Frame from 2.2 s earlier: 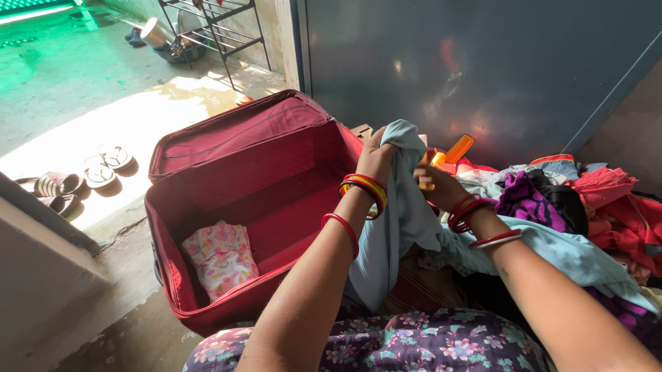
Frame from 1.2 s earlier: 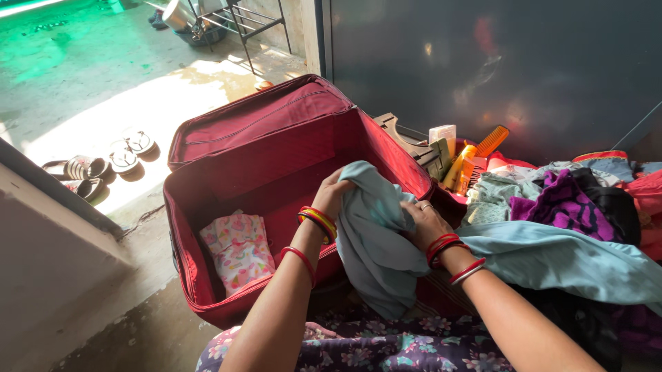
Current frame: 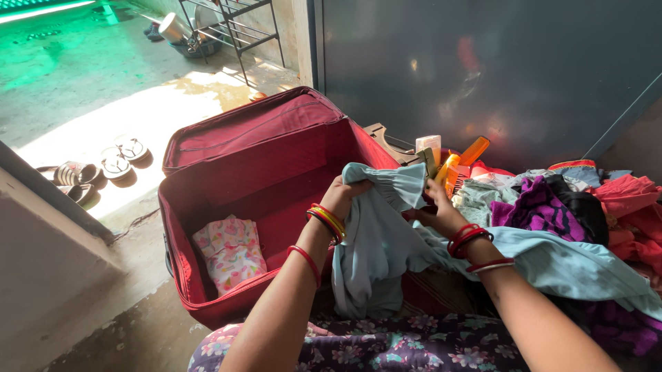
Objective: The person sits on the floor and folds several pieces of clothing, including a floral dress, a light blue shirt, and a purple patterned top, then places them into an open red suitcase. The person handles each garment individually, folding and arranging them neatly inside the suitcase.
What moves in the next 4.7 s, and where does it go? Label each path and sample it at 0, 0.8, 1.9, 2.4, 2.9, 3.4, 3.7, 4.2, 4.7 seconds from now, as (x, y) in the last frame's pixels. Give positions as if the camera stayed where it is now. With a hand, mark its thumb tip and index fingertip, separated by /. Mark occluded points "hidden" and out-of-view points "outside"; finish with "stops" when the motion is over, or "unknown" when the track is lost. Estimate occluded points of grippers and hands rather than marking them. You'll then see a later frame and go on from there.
light blue garment: (388, 232) (380, 229) (387, 227) (388, 230) (387, 227) (380, 229) (396, 231) (414, 242) (411, 237)
left hand: (369, 182)/(372, 177) (322, 168)/(325, 167) (370, 156)/(370, 155) (377, 154)/(380, 155) (375, 149)/(379, 137) (321, 157)/(321, 154) (336, 185)/(323, 173) (405, 194)/(392, 178) (413, 195)/(392, 159)
right hand: (414, 214)/(429, 180) (419, 185)/(426, 197) (427, 238)/(425, 222) (419, 247)/(411, 224) (419, 217)/(423, 219) (434, 224)/(442, 197) (442, 206)/(440, 209) (418, 182)/(407, 195) (420, 179)/(404, 170)

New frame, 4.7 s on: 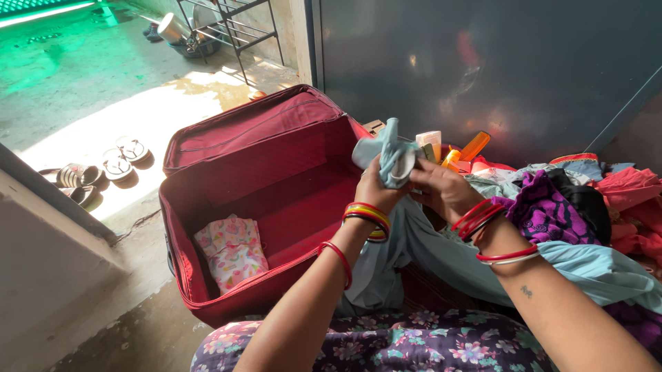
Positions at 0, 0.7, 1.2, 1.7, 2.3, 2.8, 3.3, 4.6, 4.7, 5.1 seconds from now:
light blue garment: (409, 227) (410, 217) (414, 200) (405, 196) (399, 183) (403, 119) (389, 76) (419, 151) (410, 156) (408, 178)
left hand: (411, 185)/(390, 150) (383, 158)/(384, 153) (402, 180)/(388, 162) (377, 158)/(377, 146) (369, 118)/(356, 108) (381, 160)/(366, 146) (432, 162)/(375, 145) (362, 118)/(371, 119) (362, 118)/(372, 118) (367, 113)/(373, 110)
right hand: (417, 168)/(401, 161) (429, 162)/(415, 163) (434, 150)/(420, 151) (449, 131)/(431, 130) (427, 129)/(421, 138) (446, 61)/(399, 64) (445, 8)/outside (527, 165)/(490, 150) (496, 180)/(469, 181) (436, 190)/(446, 211)

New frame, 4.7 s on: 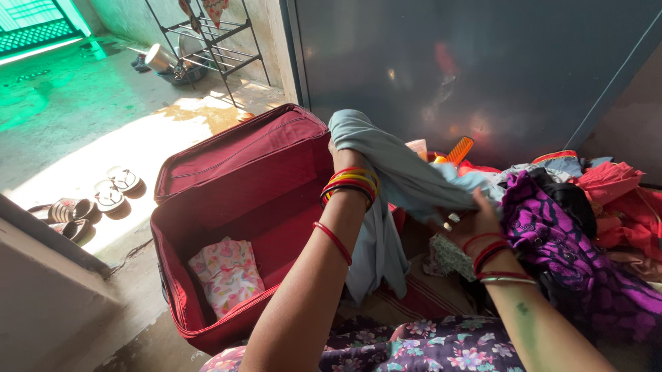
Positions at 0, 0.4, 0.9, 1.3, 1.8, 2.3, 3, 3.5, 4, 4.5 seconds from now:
light blue garment: (393, 170) (393, 193) (415, 139) (444, 167) (419, 171) (415, 178) (500, 173) (511, 221) (517, 214) (526, 216)
left hand: (343, 136)/(352, 136) (347, 132)/(353, 128) (407, 125)/(398, 118) (442, 171)/(402, 150) (360, 199)/(383, 199) (378, 181)/(394, 177) (457, 186)/(462, 177) (441, 250)/(436, 246) (499, 234)/(488, 216) (519, 235)/(506, 219)
right hand: (478, 189)/(453, 191) (420, 203)/(432, 223) (390, 213)/(396, 191) (456, 162)/(427, 158) (476, 151)/(446, 136) (478, 152)/(437, 145) (555, 160)/(530, 150) (518, 226)/(510, 224) (537, 238)/(514, 230) (567, 234)/(531, 217)

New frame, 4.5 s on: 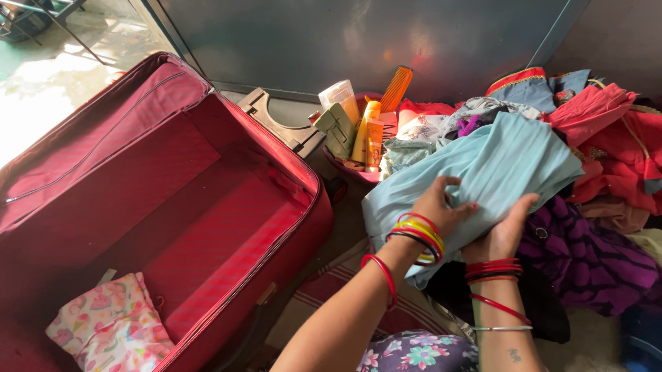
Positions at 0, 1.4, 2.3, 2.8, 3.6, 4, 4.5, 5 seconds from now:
light blue garment: (481, 178) (242, 148) (158, 285) (149, 289) (150, 298) (140, 314) (149, 307) (137, 303)
left hand: (475, 208)/(457, 184) (224, 216)/(194, 161) (171, 315)/(131, 296) (194, 347)/(187, 320) (145, 348)/(114, 327) (127, 354)/(98, 341) (159, 350)/(131, 327) (146, 284)/(127, 261)
right hand: (535, 199)/(488, 174) (269, 171)/(255, 136) (173, 273)/(178, 241) (198, 326)/(179, 310) (184, 345)/(162, 302) (179, 360)/(152, 329) (193, 351)/(163, 321) (158, 299)/(145, 267)

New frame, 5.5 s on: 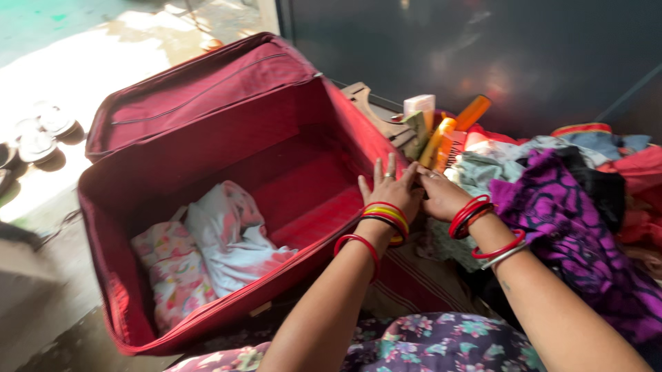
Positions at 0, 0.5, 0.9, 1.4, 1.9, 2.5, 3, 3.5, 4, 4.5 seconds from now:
purple patterned top: (564, 227) (578, 216) (558, 211) (534, 207) (509, 221) (420, 289) (481, 242) (438, 318) (411, 268) (384, 259)
left hand: (421, 192)/(415, 162) (499, 225)/(497, 195) (504, 235)/(495, 207) (506, 194)/(503, 162) (429, 231)/(417, 200) (462, 191)/(447, 176) (368, 183)/(356, 162) (472, 144)/(482, 120) (365, 207)/(332, 172) (312, 235)/(318, 223)
right hand: (416, 199)/(408, 169) (529, 237)/(547, 208) (559, 186)/(558, 195) (557, 125)/(543, 127) (594, 118)/(590, 124) (436, 217)/(428, 181) (484, 169)/(474, 155) (438, 216)/(430, 187) (410, 177)/(402, 165) (381, 178)/(375, 161)

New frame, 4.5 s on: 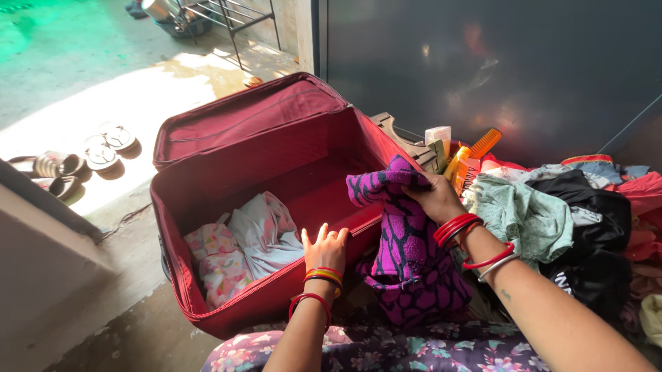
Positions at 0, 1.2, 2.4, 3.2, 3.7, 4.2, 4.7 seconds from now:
purple patterned top: (409, 246) (450, 223) (622, 291) (570, 251) (569, 256) (550, 264) (542, 250)
red suitcase: (271, 196) (277, 179) stops
left hand: (339, 241)/(344, 231) (407, 240)/(395, 200) (483, 166)/(477, 151) (546, 289)/(549, 256) (576, 318)/(581, 284) (444, 248)/(441, 257) (453, 189)/(437, 182)
right hand: (402, 189)/(397, 175) (488, 182)/(484, 162) outside (559, 272)/(584, 262) (589, 274)/(618, 261) (579, 266)/(610, 256) (563, 263)/(590, 251)

